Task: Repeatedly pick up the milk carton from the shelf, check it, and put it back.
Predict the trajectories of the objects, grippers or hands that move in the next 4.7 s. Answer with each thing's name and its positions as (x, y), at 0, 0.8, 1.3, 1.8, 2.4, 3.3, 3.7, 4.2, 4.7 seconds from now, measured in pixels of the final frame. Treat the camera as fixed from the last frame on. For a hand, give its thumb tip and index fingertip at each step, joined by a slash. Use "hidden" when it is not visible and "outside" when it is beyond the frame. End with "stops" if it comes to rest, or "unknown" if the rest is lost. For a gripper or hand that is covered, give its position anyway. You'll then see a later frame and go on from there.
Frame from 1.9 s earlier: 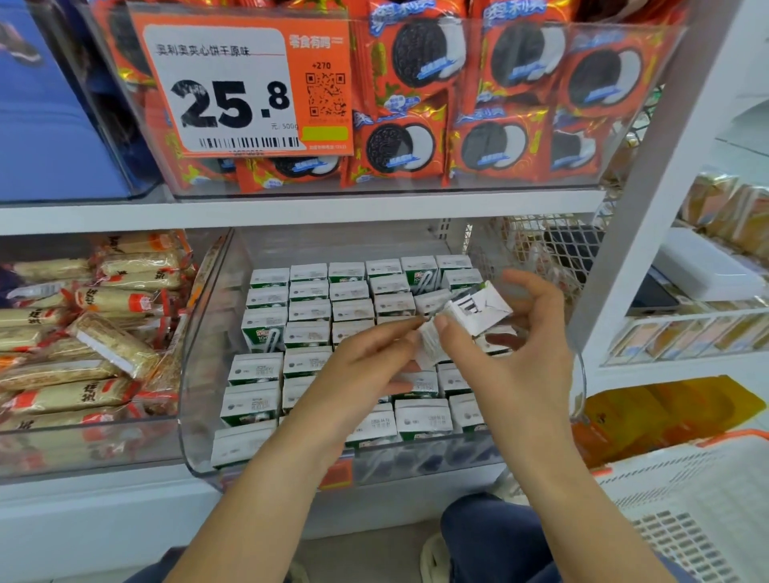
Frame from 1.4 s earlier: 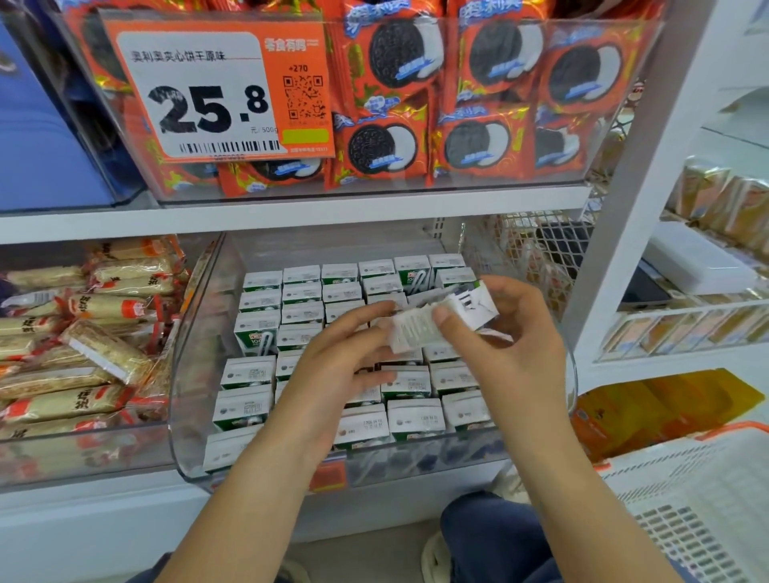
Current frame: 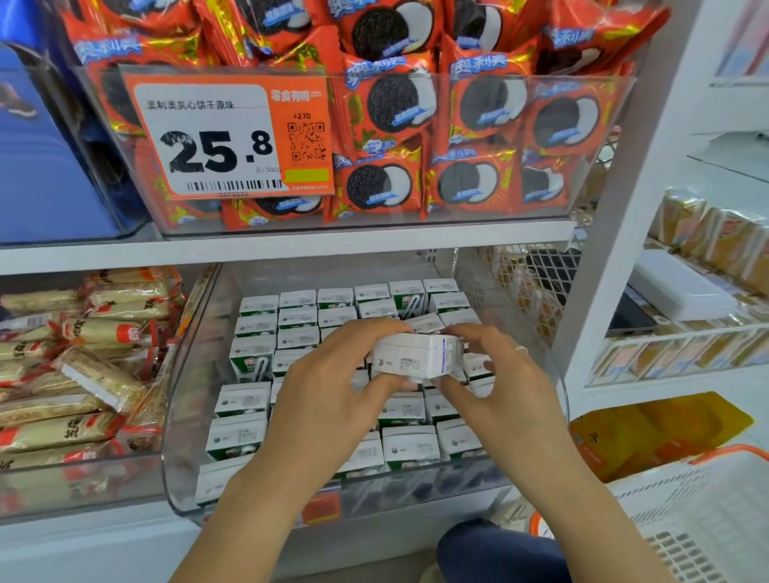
white and green blueberry drink carton: (416, 356) (419, 285) (421, 303) stops
white and green blueberry drink carton: (407, 291) (407, 291) (407, 291) (404, 289) (418, 280) (412, 349) (417, 354) (417, 353) (426, 348)
left hand: (404, 375)/(410, 316) (417, 282)/(409, 261) (418, 309)/(413, 297) (403, 295)/(392, 279) (421, 268)/(410, 253) (379, 328)/(384, 324) (402, 345)/(392, 329) (399, 344)/(391, 327) (390, 356)/(394, 316)
right hand: (434, 375)/(439, 330) (488, 330)/(510, 271) (488, 325)/(518, 276) (484, 322)/(512, 274) (501, 320)/(501, 288) (394, 391)/(415, 321) (400, 396)/(421, 326) (399, 395)/(418, 326) (427, 384)/(437, 323)

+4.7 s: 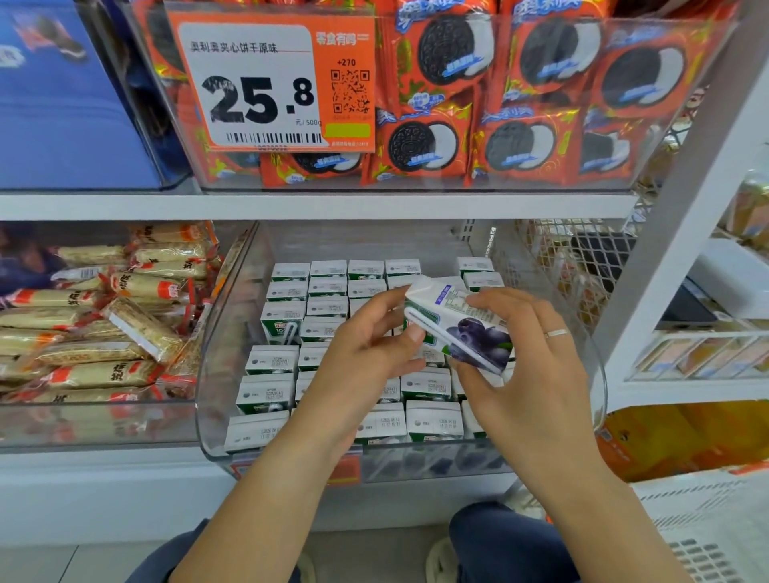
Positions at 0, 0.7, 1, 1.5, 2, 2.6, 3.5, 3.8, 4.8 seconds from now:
white and green blueberry drink carton: (458, 325) (449, 314) (436, 328) (449, 343) (427, 315) (470, 304) (477, 346) (466, 344) (437, 313)
left hand: (420, 330)/(427, 289) (425, 312)/(430, 279) (416, 309)/(422, 273) (426, 314)/(435, 301) (398, 285)/(419, 288) (398, 304)/(421, 293) (486, 389)/(478, 304) (473, 374)/(458, 312) (430, 324)/(420, 297)
right hand: (456, 361)/(472, 298) (437, 352)/(463, 305) (437, 354)/(435, 313) (454, 337)/(431, 340) (449, 349)/(447, 298) (504, 303)/(487, 308) (459, 341)/(481, 311) (436, 348)/(461, 305) (473, 339)/(454, 309)

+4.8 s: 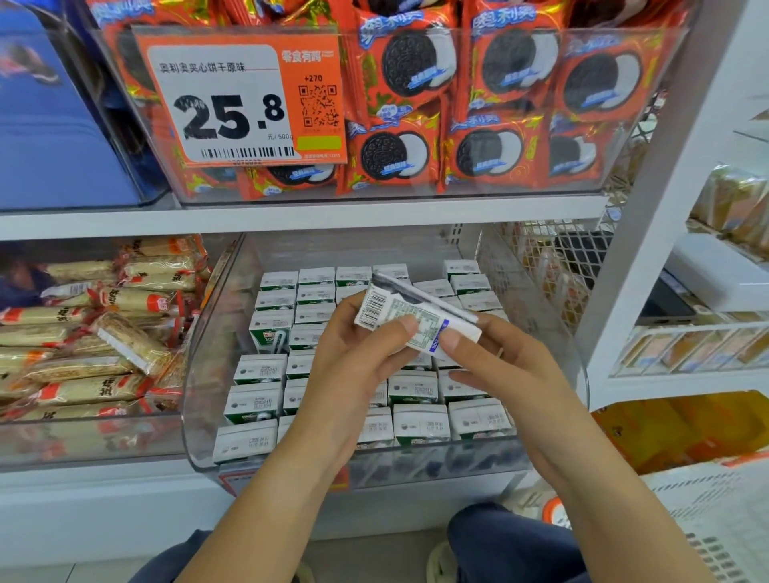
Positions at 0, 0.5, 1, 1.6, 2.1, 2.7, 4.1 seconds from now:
white and green blueberry drink carton: (416, 317) (430, 318) (437, 342) (418, 255) (430, 257) hidden (420, 269)
white and green blueberry drink carton: (461, 267) (461, 267) (461, 267) (461, 267) (461, 267) (463, 267) (451, 329)
left hand: (410, 328)/(402, 302) (444, 354)/(409, 291) (449, 367)/(439, 285) (428, 268)/(420, 237) (426, 266)/(423, 234) (446, 262)/(450, 250) (402, 313)/(408, 301)
right hand: (449, 341)/(434, 313) (471, 327)/(460, 324) (436, 350)/(435, 300) (540, 312)/(550, 271) (549, 307)/(536, 297) (551, 309)/(538, 276) (421, 357)/(455, 296)

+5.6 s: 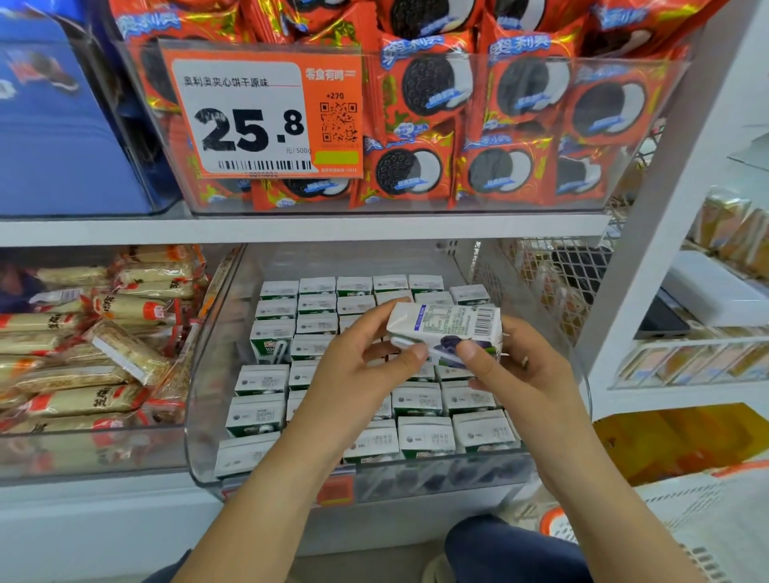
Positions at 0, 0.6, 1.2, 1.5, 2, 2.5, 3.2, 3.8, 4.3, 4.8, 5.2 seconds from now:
white and green blueberry drink carton: (445, 331) (455, 321) (465, 333) (470, 349) (440, 341) (442, 324) (454, 335) (486, 284) (454, 262) (457, 263) (452, 276)
left hand: (428, 348)/(431, 304) (432, 336)/(439, 314) (457, 382)/(432, 325) (480, 392)/(462, 341) (458, 359)/(447, 310) (438, 348)/(424, 306) (442, 349)/(422, 305) (401, 356)/(375, 315) stops
right hand: (466, 349)/(457, 319) (494, 341)/(488, 293) (484, 356)/(493, 289) (471, 356)/(492, 293) (455, 350)/(469, 309) (477, 346)/(467, 310) (492, 334)/(479, 310) (484, 300)/(499, 268) (464, 276)/(459, 240) (484, 278)/(464, 242) (483, 293)/(453, 251)

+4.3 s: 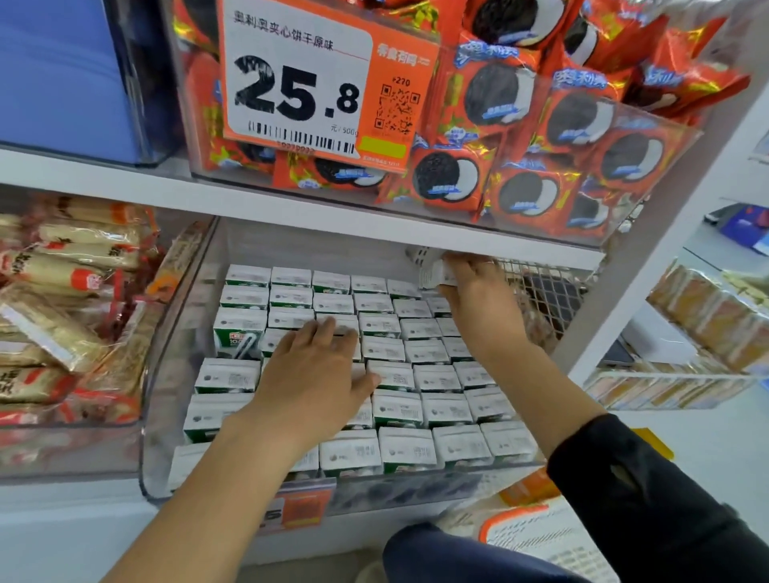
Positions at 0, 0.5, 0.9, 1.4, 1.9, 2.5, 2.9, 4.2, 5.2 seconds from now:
white and green blueberry drink carton: (440, 273) (439, 274) (431, 286) (432, 291) stops
white and green blueberry drink carton: (440, 305) (440, 305) (440, 305) (440, 305) (438, 304) (435, 348) (412, 352) (409, 360) (437, 359)
left hand: (380, 364)/(357, 316) (381, 363)/(358, 316) (383, 364)/(359, 317) (382, 363)/(359, 315) (381, 361)/(359, 316) (386, 324)/(396, 300) (421, 342)/(425, 315) (421, 350)/(414, 334) (445, 412)/(445, 337)
right hand: (447, 288)/(446, 252) (463, 293)/(448, 254) (459, 308)/(434, 262) (454, 302)/(444, 295) (436, 303)/(432, 284) (470, 311)/(456, 308) (453, 314)/(430, 320) (431, 392)/(435, 320) (421, 397)/(450, 324)

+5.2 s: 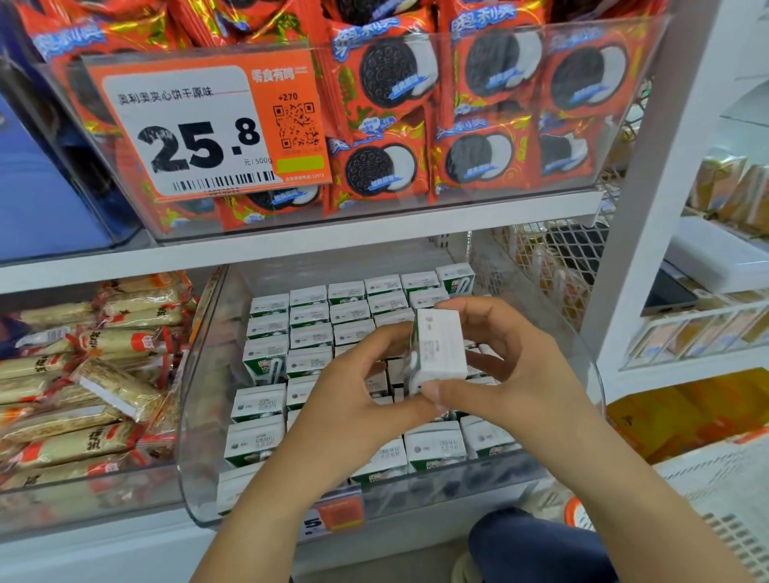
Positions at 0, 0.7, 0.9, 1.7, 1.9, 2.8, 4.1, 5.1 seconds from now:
white and green blueberry drink carton: (435, 350) (406, 323) (419, 324) (441, 353) (461, 339) (422, 325) (464, 271) (473, 285)
left hand: (452, 403)/(437, 326) (428, 376)/(410, 309) (418, 373)/(392, 295) (415, 391)/(417, 320) (445, 379)/(428, 306) (389, 325)/(398, 328) (471, 274)/(459, 245) (484, 313)/(462, 298)
right hand: (420, 393)/(433, 314) (436, 389)/(429, 306) (444, 378)/(452, 300) (415, 392)/(430, 293) (458, 331)/(484, 274) (489, 304)/(458, 325) (550, 320)/(564, 338) (547, 317)/(547, 324)

